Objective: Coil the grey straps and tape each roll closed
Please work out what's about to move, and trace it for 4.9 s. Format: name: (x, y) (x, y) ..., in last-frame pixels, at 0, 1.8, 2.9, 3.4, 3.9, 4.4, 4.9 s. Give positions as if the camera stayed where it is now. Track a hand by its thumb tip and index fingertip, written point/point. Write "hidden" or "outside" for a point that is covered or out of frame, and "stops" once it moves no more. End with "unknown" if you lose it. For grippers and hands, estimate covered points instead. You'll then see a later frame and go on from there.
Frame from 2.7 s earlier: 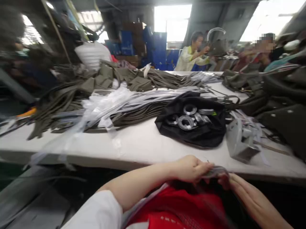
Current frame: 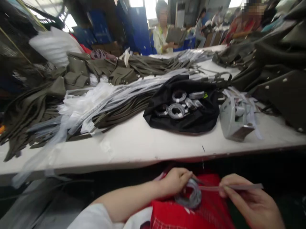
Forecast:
grey strap in clear sleeve: (190, 193) (201, 205) (193, 199) (200, 192) (206, 185) (196, 173) (194, 173)
white paper strip: (230, 188) (203, 190) (201, 190) (201, 187) (202, 185) (196, 174) (194, 172)
left hand: (194, 175)/(195, 184) (204, 200)/(202, 206) (203, 198)/(206, 192) (209, 192)/(205, 188) (209, 192)/(207, 184) (197, 172)/(197, 166) (192, 166)/(194, 166)

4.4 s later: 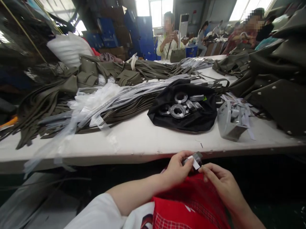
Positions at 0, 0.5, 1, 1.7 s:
left hand: (195, 159)/(195, 156) (191, 154)/(193, 156) (200, 167)/(194, 156) (185, 150)/(194, 157)
right hand: (203, 168)/(201, 176) (193, 166)/(196, 179) (193, 167)/(191, 172) (191, 168)/(190, 176)

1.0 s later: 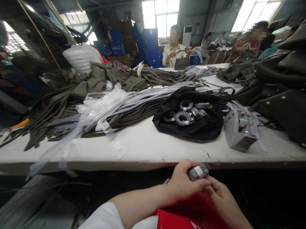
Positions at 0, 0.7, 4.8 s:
grey strap in clear sleeve: (199, 172) (201, 172) (190, 105)
left hand: (209, 181)/(202, 168) (193, 161)/(201, 169) (204, 175)/(199, 187)

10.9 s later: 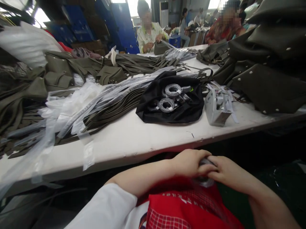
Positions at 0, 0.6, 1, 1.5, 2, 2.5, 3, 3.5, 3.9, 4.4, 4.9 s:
grey strap in clear sleeve: (206, 172) (199, 182) (199, 183) (200, 183) (200, 184) (198, 181) (194, 184) (192, 189) stops
white paper strip: hidden hidden (232, 113) (242, 113) (187, 125) (176, 133) (177, 128) (193, 130) (202, 150) (192, 161) (191, 163)
left hand: (214, 169)/(212, 156) (208, 172)/(208, 177) (205, 169)/(187, 171) (205, 171)/(187, 171) (203, 176)/(200, 183) (202, 175)/(201, 178) (201, 176)/(200, 178) (201, 174)/(200, 181) (200, 171)/(198, 179) (203, 174)/(202, 180) (200, 168)/(202, 180)
right hand: (207, 171)/(206, 171) (203, 188)/(196, 183) (233, 117)/(237, 117) (246, 118)/(249, 121) (199, 133)/(198, 133) (184, 136)/(184, 136) (185, 132)/(184, 134) (205, 136)/(202, 136) (214, 156)/(209, 151) (205, 163)/(202, 165) (206, 166)/(200, 165)

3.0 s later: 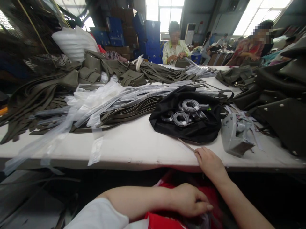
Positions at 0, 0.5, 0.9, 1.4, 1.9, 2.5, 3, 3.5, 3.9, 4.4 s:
grey strap in clear sleeve: (201, 220) (198, 226) (197, 223) (198, 224) (199, 224) (199, 209) (199, 203) stops
white paper strip: (187, 146) (207, 154) (216, 181) (202, 191) (200, 192) (166, 148) (165, 148) (165, 148) (166, 147) (166, 145)
left hand: (211, 212)/(209, 215) (212, 210)/(208, 218) (210, 206)/(206, 215) (215, 212)/(212, 218) (213, 202)/(212, 218) (207, 216)/(206, 211) (205, 213)/(207, 210) stops
right hand: (197, 152)/(196, 154) (222, 165)/(217, 163) (233, 193)/(225, 185) (219, 198)/(214, 199) (219, 203)/(212, 198) (175, 150)/(173, 151) (173, 152)/(173, 152) stops

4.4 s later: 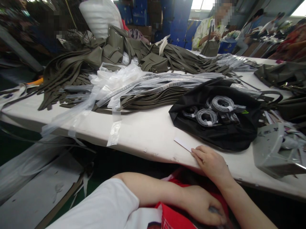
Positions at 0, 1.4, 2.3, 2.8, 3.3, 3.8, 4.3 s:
grey strap in clear sleeve: (216, 213) (213, 225) (206, 223) (208, 228) outside outside outside
white paper strip: (184, 142) (190, 149) stops
white paper strip: hidden (217, 170) outside outside (224, 216) (224, 214) (222, 213)
left hand: (223, 227)/(225, 223) (224, 227)/(226, 225) (217, 203)/(216, 215) (221, 210)/(220, 221) outside (227, 216)/(221, 223) (229, 225)/(220, 211)
right hand: (193, 153)/(191, 152) (216, 173)/(213, 165) outside outside (232, 218)/(228, 218) (233, 213)/(220, 211) (226, 218)/(221, 218)

